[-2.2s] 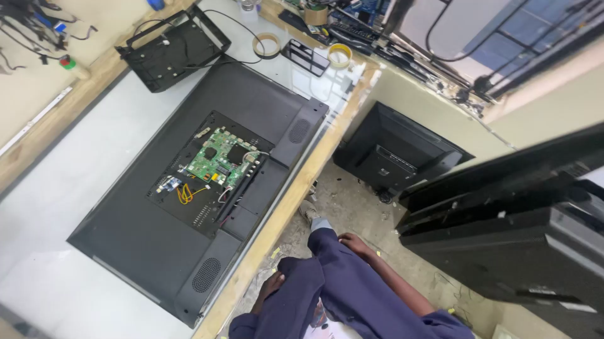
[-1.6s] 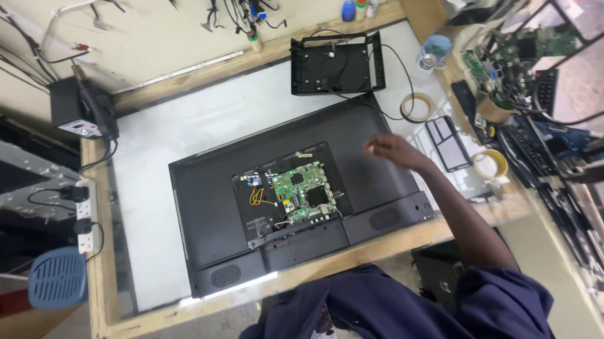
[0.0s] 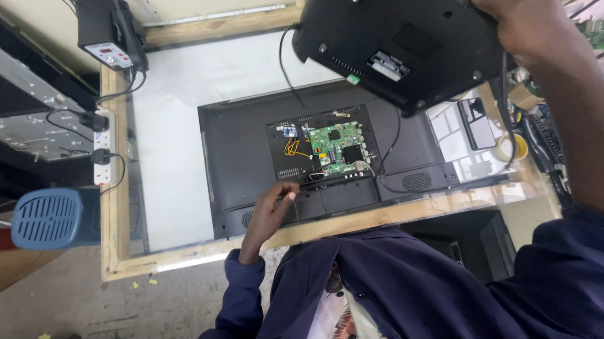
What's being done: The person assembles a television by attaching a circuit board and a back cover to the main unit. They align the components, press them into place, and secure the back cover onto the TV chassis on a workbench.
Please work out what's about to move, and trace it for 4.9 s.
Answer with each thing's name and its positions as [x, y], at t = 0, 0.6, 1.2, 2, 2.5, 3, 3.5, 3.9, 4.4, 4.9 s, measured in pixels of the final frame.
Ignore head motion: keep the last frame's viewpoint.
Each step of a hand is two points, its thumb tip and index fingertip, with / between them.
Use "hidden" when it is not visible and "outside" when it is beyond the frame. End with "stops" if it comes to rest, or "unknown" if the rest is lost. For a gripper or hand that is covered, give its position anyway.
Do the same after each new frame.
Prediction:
black plastic TV back cover: [401, 47] [313, 154] stops
black power cord with plug: [389, 155] [369, 234] [392, 222] stops
scrap of clear tape: hidden [376, 41] [376, 41] [330, 168] [239, 286] outside outside outside hidden hidden
left hand: [293, 193]/[299, 191] [254, 211]/[262, 200] [263, 219]/[259, 211] [303, 219]/[294, 189] [194, 275]/[220, 281] outside outside outside outside [100, 324]/[87, 316]
right hand: [471, 20]/[468, 19] [322, 112]/[323, 114] [334, 56]/[337, 48] [333, 156]/[331, 166] [262, 297]/[246, 293] [264, 289]/[250, 290] [256, 292]/[244, 292] [251, 294]/[240, 292] [266, 276]/[255, 272] [316, 230]/[308, 226]

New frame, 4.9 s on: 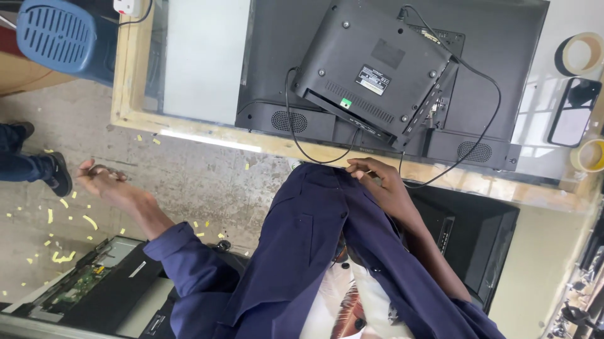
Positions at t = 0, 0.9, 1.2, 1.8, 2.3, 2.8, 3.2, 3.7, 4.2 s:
black plastic TV back cover: [376, 73] [376, 73] [376, 73] [387, 56] [396, 8] outside outside outside [397, 40]
black power cord with plug: [417, 186] [417, 186] [417, 186] [417, 186] [417, 186] [417, 186] [490, 122] [440, 172] [460, 169]
left hand: [105, 177]/[93, 166] [209, 138]/[213, 132] [329, 131]/[336, 125] [355, 103]/[359, 72] [383, 50]/[372, 10] [399, 25]/outside [389, 29]/[379, 1] [394, 40]/[378, 4] [412, 59]/[410, 26]
right hand: [356, 171]/[348, 163] [391, 152]/[426, 126] [395, 152]/[431, 122] [427, 122]/[458, 93] [488, 106]/[547, 91] [481, 73]/[505, 54] [452, 8]/[462, 12] [554, 34]/[547, 32] [455, 54]/outside

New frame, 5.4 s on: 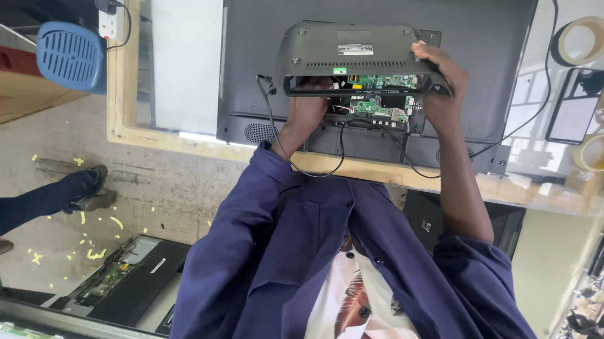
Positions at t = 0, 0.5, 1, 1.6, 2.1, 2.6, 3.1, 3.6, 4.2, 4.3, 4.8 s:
black plastic TV back cover: [359, 55] [363, 58] [369, 59] [371, 59] [374, 61] [375, 65] [371, 64] [371, 63] [368, 64] [366, 64] [362, 67]
black power cord with plug: [420, 173] [420, 173] [420, 173] [420, 173] [420, 173] [420, 173] [420, 173] [420, 173] [405, 174] [391, 182] [398, 180]
left hand: [321, 93]/[329, 86] [336, 94]/[340, 99] [340, 93]/[340, 92] [340, 92]/[338, 95] [343, 92]/[341, 91] [318, 102]/[315, 96] [345, 99]/[341, 87] [337, 111]/[339, 90] [355, 173]/[361, 170] [354, 181]/[360, 183] [317, 194]/[328, 178]
right hand: [421, 65]/[414, 55] [421, 70]/[417, 61] [425, 70]/[424, 62] [428, 71]/[427, 62] [435, 69]/[431, 62] [431, 70]/[431, 58] [431, 73]/[424, 61] [430, 72]/[425, 58] [419, 77]/[425, 56] [418, 76]/[424, 55] [427, 103]/[413, 76]

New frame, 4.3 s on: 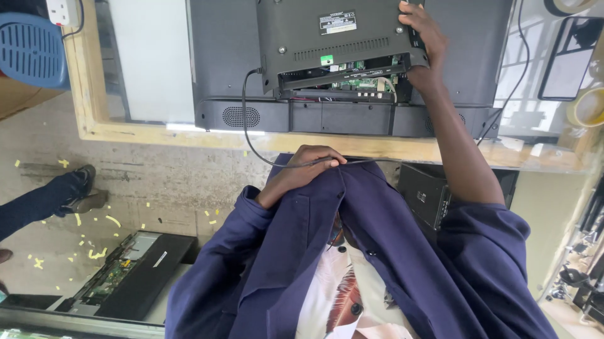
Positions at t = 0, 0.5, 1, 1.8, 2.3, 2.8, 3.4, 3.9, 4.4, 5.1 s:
black plastic TV back cover: [340, 34] [338, 37] [341, 39] [344, 45] [347, 47] [346, 44] [347, 46] [346, 45] [338, 42] [329, 37]
black power cord with plug: [377, 159] [386, 155] [395, 149] stops
left hand: [338, 162]/[345, 163] [302, 178]/[312, 160] [214, 105]/[217, 92] [292, 82]/[269, 55] [298, 87]/[273, 54] [297, 86]/[274, 51] [301, 82]/[266, 41] [289, 82]/[276, 56] [267, 77]/[269, 58] [258, 78]/[256, 52]
right hand: [396, 42]/[400, 18] [409, 71]/[392, 44] [413, 87]/[409, 56] [411, 83]/[417, 65] [413, 84]/[418, 65] [412, 85]/[420, 66] [408, 87]/[419, 62] [408, 78]/[412, 59] [336, 100]/[354, 51] [327, 93]/[348, 51]

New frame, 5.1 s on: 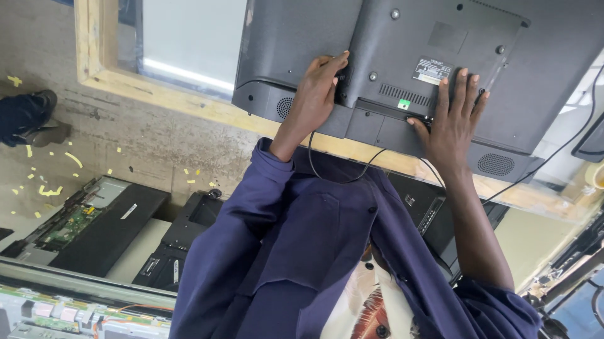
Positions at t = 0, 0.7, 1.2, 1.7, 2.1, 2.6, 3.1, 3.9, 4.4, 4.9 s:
black plastic TV back cover: [434, 60] [436, 59] [441, 62] [453, 59] [450, 61] [448, 63] [454, 66] [448, 64] [440, 70] [437, 67]
left hand: [333, 77]/[345, 51] [343, 86]/[357, 59] [356, 90]/[362, 60] [381, 100]/[387, 61] [383, 93]/[386, 62] [390, 93]/[385, 62] [390, 93]/[389, 64] [369, 92]/[379, 66] [361, 93]/[372, 66] [367, 106]/[369, 62]
right hand: [406, 116]/[443, 79] [406, 115]/[444, 78] [408, 125]/[446, 82] [423, 127]/[459, 82] [435, 128]/[468, 82] [459, 125]/[478, 92] [452, 129]/[470, 98] [472, 134]/[482, 125] [463, 130]/[475, 125] [447, 124]/[476, 125]

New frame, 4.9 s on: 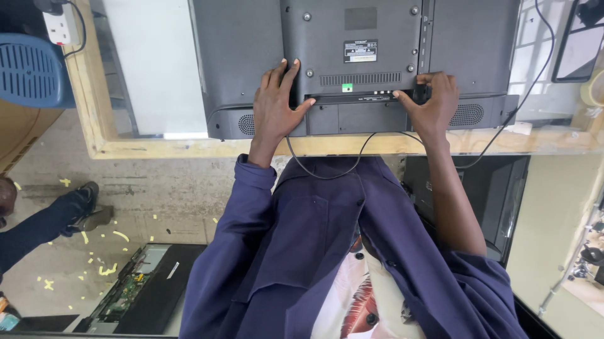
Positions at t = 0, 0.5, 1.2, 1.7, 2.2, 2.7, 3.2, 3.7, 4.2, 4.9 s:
left hand: [313, 99]/[296, 61] [322, 96]/[295, 62] [314, 98]/[297, 66] [311, 96]/[296, 65] [310, 97]/[296, 65] [310, 100]/[292, 67] [318, 98]/[291, 64] [320, 97]/[292, 64] [323, 95]/[292, 64] [277, 108]/[272, 100]

